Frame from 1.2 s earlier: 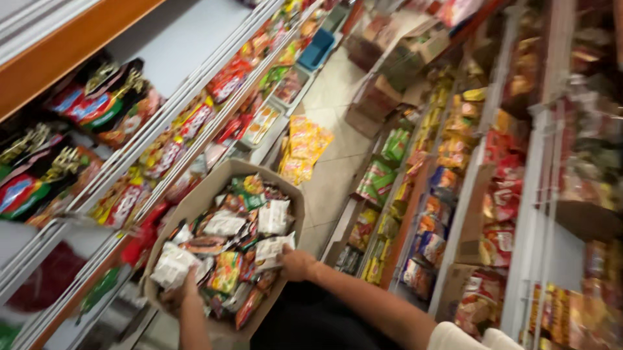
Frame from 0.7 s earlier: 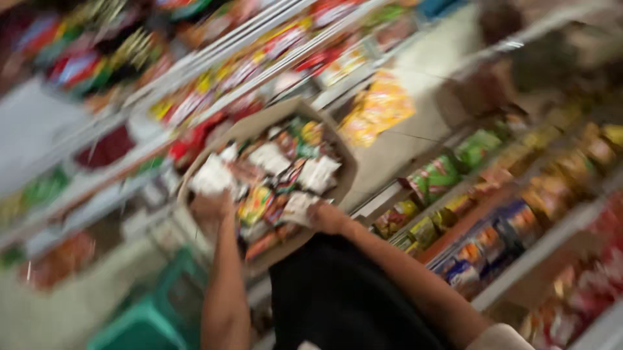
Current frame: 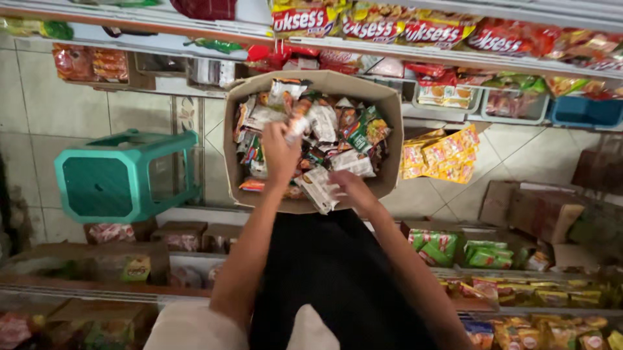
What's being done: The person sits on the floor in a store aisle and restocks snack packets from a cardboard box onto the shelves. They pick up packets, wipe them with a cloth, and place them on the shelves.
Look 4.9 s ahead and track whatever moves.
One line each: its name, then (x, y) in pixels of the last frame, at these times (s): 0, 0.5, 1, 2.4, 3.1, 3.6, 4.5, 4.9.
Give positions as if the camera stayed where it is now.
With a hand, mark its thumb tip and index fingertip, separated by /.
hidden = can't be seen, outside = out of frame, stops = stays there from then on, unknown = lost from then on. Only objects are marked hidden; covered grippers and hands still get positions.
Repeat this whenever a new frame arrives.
black Hype Abis noodle packet: (299, 121) (353, 165) (356, 166) outside hidden hidden hidden hidden
white-backed noodle packet: (318, 188) (318, 188) (318, 188) (318, 188) (318, 188) (318, 188) (371, 191) (370, 185)
left hand: (300, 138)/(286, 133) (337, 158)/(311, 124) (348, 188)/(360, 144) outside (301, 164)/(299, 148) (326, 150)/(322, 131) (338, 163)/(331, 154) (315, 141)/(315, 116)
right hand: (334, 174)/(329, 175) (365, 164)/(351, 159) (369, 194)/(373, 180) (323, 159)/(320, 150) (320, 183)/(325, 173) (329, 208)/(331, 203) (353, 193)/(374, 180) (343, 198)/(357, 185)

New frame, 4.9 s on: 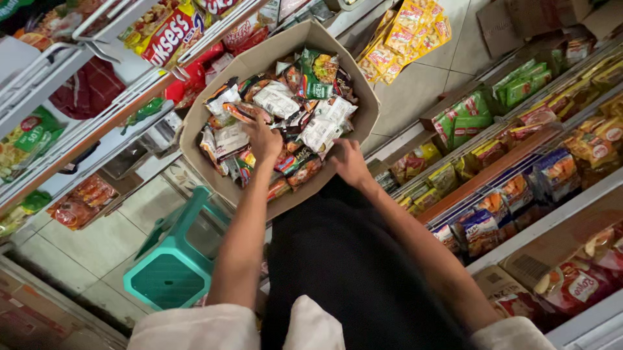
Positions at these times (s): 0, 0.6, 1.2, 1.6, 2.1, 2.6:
black Hype Abis noodle packet: (245, 114) (272, 133) (315, 142) (313, 140) (249, 176) (20, 140)
left hand: (273, 131)/(256, 111) (274, 134)/(268, 131) (289, 155)/(293, 146) (289, 163)/(275, 129) (244, 157)/(237, 124) (89, 140)/(10, 115)
right hand: (333, 159)/(336, 139) (331, 152)/(327, 150) (314, 140)/(315, 130) (319, 141)/(323, 126) (270, 147)/(259, 140) (155, 105)/(133, 66)

